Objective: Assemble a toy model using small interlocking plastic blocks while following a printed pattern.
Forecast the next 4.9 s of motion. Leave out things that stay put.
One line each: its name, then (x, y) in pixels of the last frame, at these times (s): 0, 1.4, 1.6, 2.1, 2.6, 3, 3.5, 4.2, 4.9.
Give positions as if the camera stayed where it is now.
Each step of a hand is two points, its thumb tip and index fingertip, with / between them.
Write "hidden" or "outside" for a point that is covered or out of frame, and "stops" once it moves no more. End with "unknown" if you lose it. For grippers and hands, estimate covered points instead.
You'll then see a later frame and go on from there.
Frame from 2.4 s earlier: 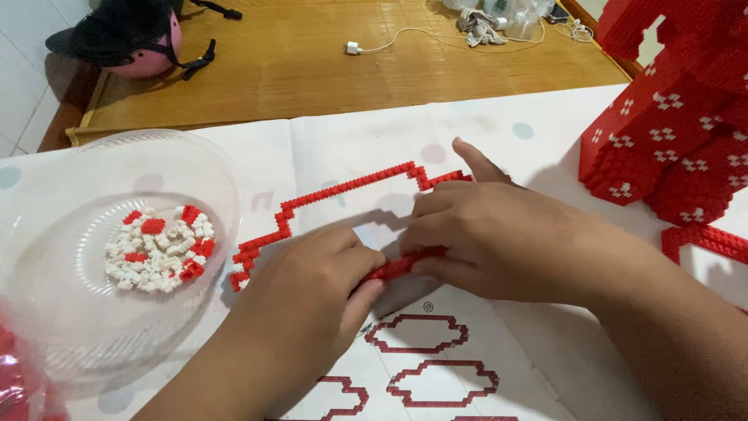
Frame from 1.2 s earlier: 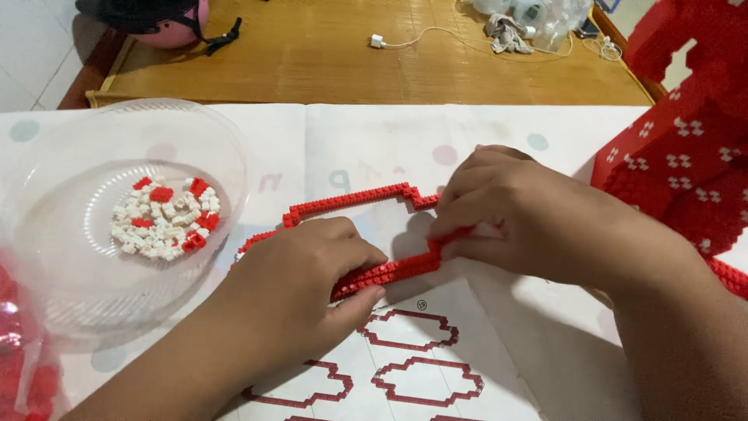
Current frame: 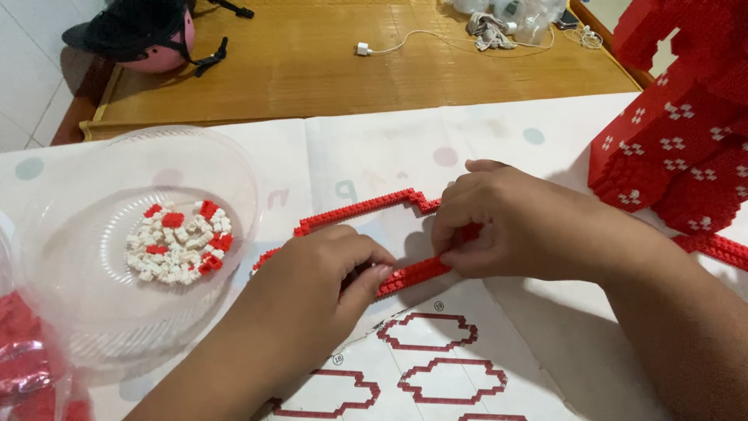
left hand: (385, 270)/(392, 281) (385, 273)/(393, 282) (383, 271)/(389, 285) (386, 279)/(390, 282) (386, 278)/(380, 292) stops
right hand: (449, 258)/(458, 265) (454, 257)/(469, 266) (455, 249)/(445, 253) (453, 264)/(456, 264) (424, 262)/(432, 275) (416, 268)/(413, 270) (413, 267)/(407, 270) (430, 259)/(416, 259) (456, 284)/(431, 250)

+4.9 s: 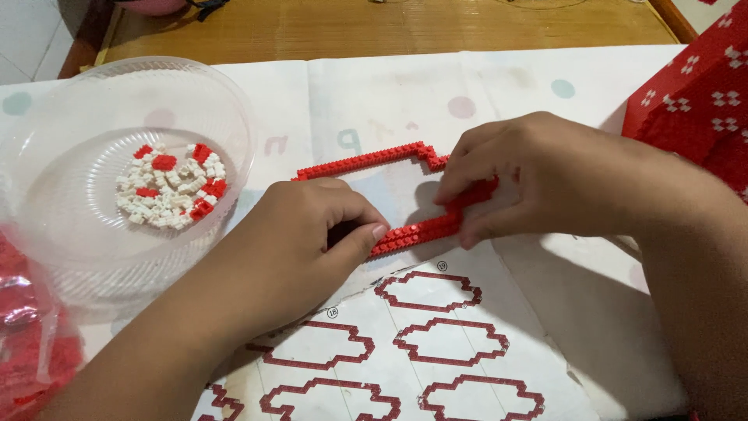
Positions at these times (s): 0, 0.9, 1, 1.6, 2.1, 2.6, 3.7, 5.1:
red block ring with white accents: (380, 202) (410, 115) (421, 91) (425, 50) (395, 68) (364, 41) (377, 101) (484, 146)
left hand: (376, 227)/(385, 251) (346, 176)/(350, 190) (341, 177)/(336, 208) (362, 184)/(366, 192) (291, 136)/(369, 157) (261, 118)/(346, 142) (397, 236)/(389, 181) (356, 264)/(383, 202)
right hand: (465, 245)/(440, 209) (491, 166)/(506, 146) (502, 146)/(520, 134) (512, 116)/(546, 120) (490, 151)/(516, 120) (505, 127)/(463, 62) (478, 176)/(466, 161) (628, 65)/(575, 83)

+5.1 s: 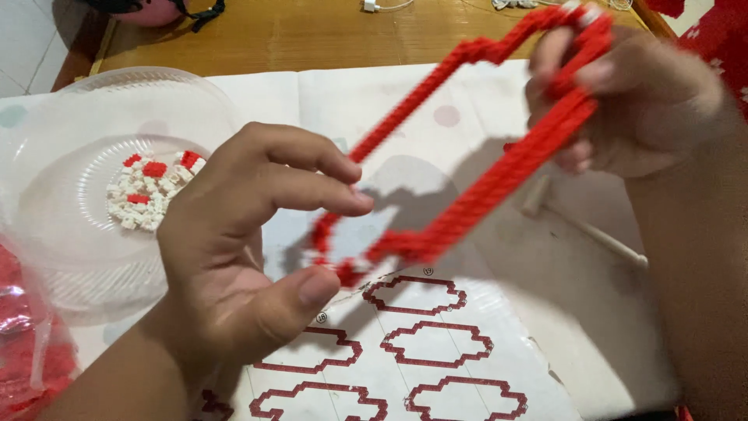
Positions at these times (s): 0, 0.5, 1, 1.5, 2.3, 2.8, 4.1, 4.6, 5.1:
red block ring with white accents: (462, 152) (384, 228) (380, 234) (366, 246) (367, 247) (367, 247) (358, 263) (350, 265) (353, 268)
narrow red brick: hidden hidden hidden hidden (505, 171) (505, 171) (470, 208) (434, 275) (427, 272)
left hand: (327, 265)/(359, 207) (409, 308)/(430, 236) (401, 305)/(434, 250) (387, 311)/(422, 280) (388, 306)/(419, 277) (386, 307)/(417, 273) (397, 322)/(402, 300) (397, 310)/(388, 309) (391, 318)/(379, 307)
right hand: (592, 75)/(545, 92) (449, 220)/(456, 208) (461, 212)/(472, 211) (467, 240)/(487, 211) (470, 288)/(535, 277) (474, 290)/(538, 280) (483, 221)/(485, 216) (458, 275)/(442, 284) (439, 266)/(431, 274)

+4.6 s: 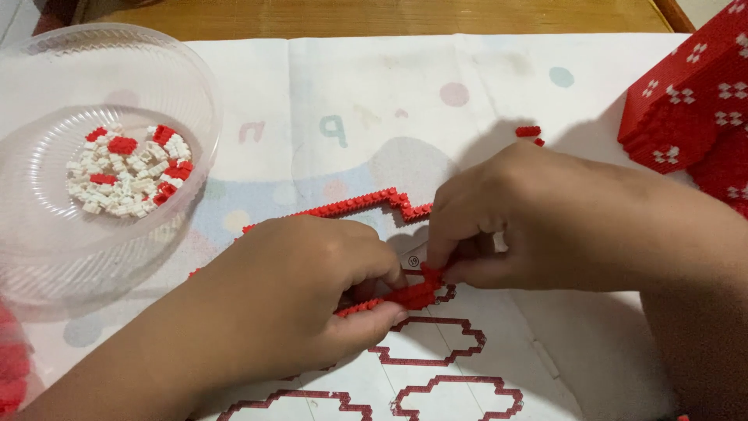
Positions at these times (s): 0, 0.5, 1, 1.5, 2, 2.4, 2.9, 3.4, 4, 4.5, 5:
red block ring with white accents: (341, 260) (344, 264) (338, 267) (329, 268) (342, 265) (344, 271) (332, 253) (332, 247) (347, 250) (347, 243) (329, 246)
narrow red brick: (431, 274) (425, 274) (426, 268) (421, 271) (421, 275) (424, 271) (432, 252) (471, 159) (471, 165) stops
left hand: (390, 310)/(381, 308) (384, 319)/(371, 306) (400, 318)/(362, 329) (410, 283)/(397, 293) (405, 309)/(378, 313) (393, 306)/(398, 302) (384, 295)/(406, 296) (372, 298)/(396, 295) (388, 297)/(393, 301) (389, 294)/(380, 292) (396, 290)/(373, 280)
right hand: (458, 273)/(439, 283) (439, 266)/(429, 275) (444, 281)/(440, 273) (439, 270)/(435, 265) (439, 275)/(457, 282) (435, 272)/(462, 277) (447, 264)/(462, 260) (493, 168)/(487, 164) (550, 127)/(532, 137) (549, 130)/(537, 119) (466, 152)/(473, 152)

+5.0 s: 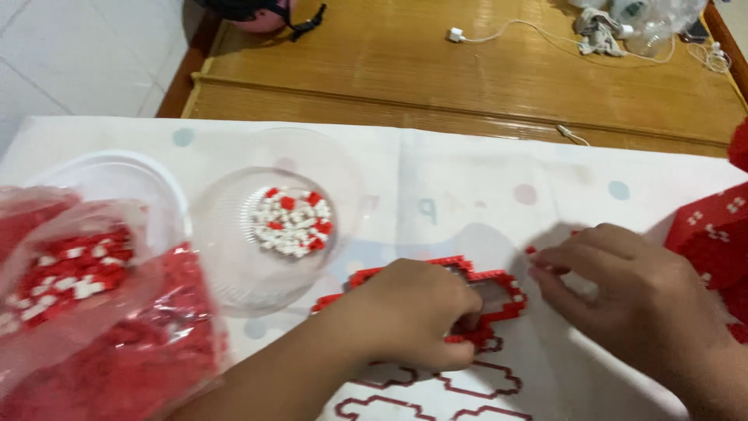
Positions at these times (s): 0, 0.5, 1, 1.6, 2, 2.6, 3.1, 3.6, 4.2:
red block ring with white accents: (421, 304) (392, 315) (394, 316) (408, 309) stops
wide red brick: (288, 202) (288, 202) (375, 244) (513, 310) (483, 320) (480, 322) (481, 319) (479, 326) (481, 320)
left hand: (468, 350)/(448, 336) (449, 355)/(440, 338) (451, 359)/(427, 350) (457, 346)/(450, 345) (458, 344)/(456, 347) (469, 343)/(457, 352) (476, 333)/(462, 343) (461, 328)/(460, 347) (455, 344)/(465, 344)
right hand: (536, 265)/(541, 266) (297, 216)/(306, 193) (305, 207)/(307, 196) (522, 311)/(518, 306) (496, 329)/(491, 322) (492, 332)/(485, 332) (489, 330)/(484, 325) (490, 329)/(482, 316) (495, 333)/(486, 317)

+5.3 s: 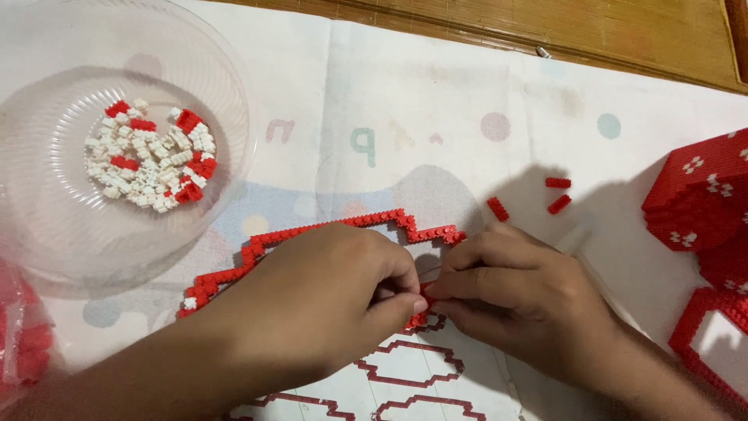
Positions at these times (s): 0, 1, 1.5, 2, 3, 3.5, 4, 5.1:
red block ring with white accents: (332, 283) (335, 282) (335, 282) (335, 282) (343, 282) (341, 284) (339, 280) (344, 313)
small white mallet: (605, 289) (605, 289) (605, 289) (605, 289) (605, 289) (605, 289) (605, 289) (571, 334)
left hand: (419, 298)/(398, 325) (397, 321)/(386, 332) (398, 327)/(391, 326) (391, 322)/(361, 330) (413, 317)/(406, 330) (408, 318)/(392, 330) (407, 324)/(394, 340) (398, 348)/(378, 367)
right hand: (434, 306)/(433, 293) (452, 311)/(439, 294) (464, 323)/(437, 296) (452, 309)/(434, 297) (486, 310)/(435, 306) (477, 312)/(437, 312) (597, 209)/(587, 217) (589, 378)/(577, 363)

